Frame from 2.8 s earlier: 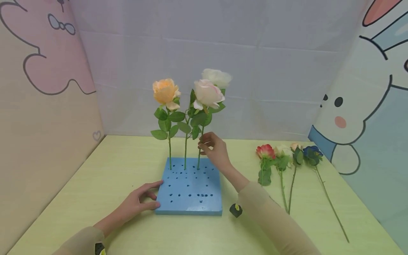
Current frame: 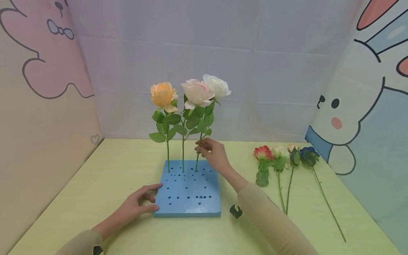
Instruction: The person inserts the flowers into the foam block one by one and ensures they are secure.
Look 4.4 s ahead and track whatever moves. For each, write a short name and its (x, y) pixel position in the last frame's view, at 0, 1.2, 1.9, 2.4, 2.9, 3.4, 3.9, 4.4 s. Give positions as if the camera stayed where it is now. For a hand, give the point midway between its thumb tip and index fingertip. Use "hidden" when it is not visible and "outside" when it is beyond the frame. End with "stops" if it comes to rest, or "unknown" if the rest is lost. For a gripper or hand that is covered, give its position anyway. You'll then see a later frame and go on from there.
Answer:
right hand: (195, 147) (197, 146) (214, 150) (234, 156) (247, 162) (256, 171) (258, 179) (258, 181)

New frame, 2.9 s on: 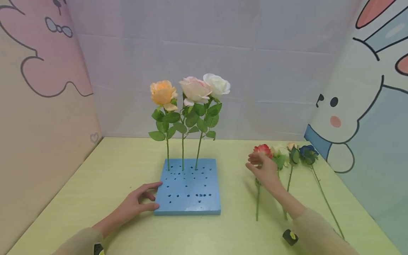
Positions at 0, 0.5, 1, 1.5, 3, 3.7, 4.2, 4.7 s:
red rose: (260, 174) (260, 174) (260, 174) (260, 174) (253, 175) (252, 174) (249, 173) (246, 172)
right hand: (246, 160) (256, 169) (258, 177) (258, 179) (251, 182) (252, 186) (249, 186) (248, 184)

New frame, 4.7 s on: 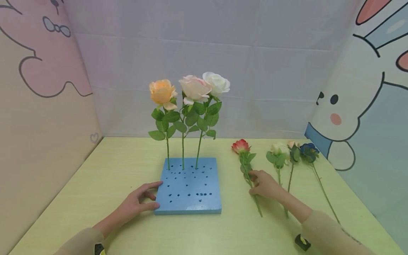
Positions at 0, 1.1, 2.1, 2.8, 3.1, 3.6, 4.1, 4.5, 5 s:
red rose: (247, 171) (240, 172) (238, 166) (235, 157) (234, 151) (234, 141) (234, 133) (234, 128) (227, 126)
right hand: (248, 183) (242, 182) (240, 174) (236, 166) (235, 161) (232, 152) (230, 148) (229, 146) (222, 144)

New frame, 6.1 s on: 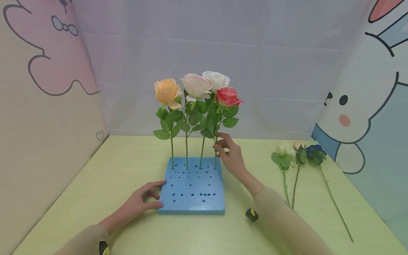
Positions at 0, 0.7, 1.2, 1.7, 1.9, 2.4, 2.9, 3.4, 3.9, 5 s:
red rose: (219, 125) (219, 126) (217, 127) (216, 128) stops
right hand: (215, 141) (214, 142) (213, 146) (213, 150) (213, 152) stops

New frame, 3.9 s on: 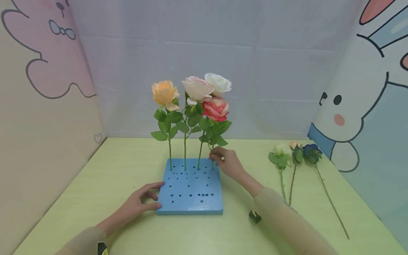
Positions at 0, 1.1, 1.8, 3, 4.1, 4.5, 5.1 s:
pale cream-green rose: (281, 173) (281, 173) (281, 173) (281, 173) (281, 173) (277, 174) (261, 177)
right hand: (211, 156) (210, 155) (227, 150) (270, 154) (278, 178) (276, 185) (265, 187)

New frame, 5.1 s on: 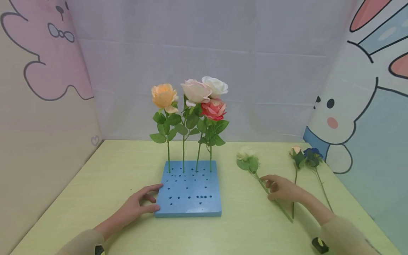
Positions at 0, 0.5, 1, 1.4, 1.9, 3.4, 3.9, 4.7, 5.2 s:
pale cream-green rose: (258, 178) (253, 177) (252, 173) (254, 161) (257, 139) (222, 117) (203, 124) (180, 137) (174, 139)
right hand: (263, 189) (259, 189) (255, 182) (256, 172) (255, 155) (217, 142) (197, 148) (171, 157) (166, 160)

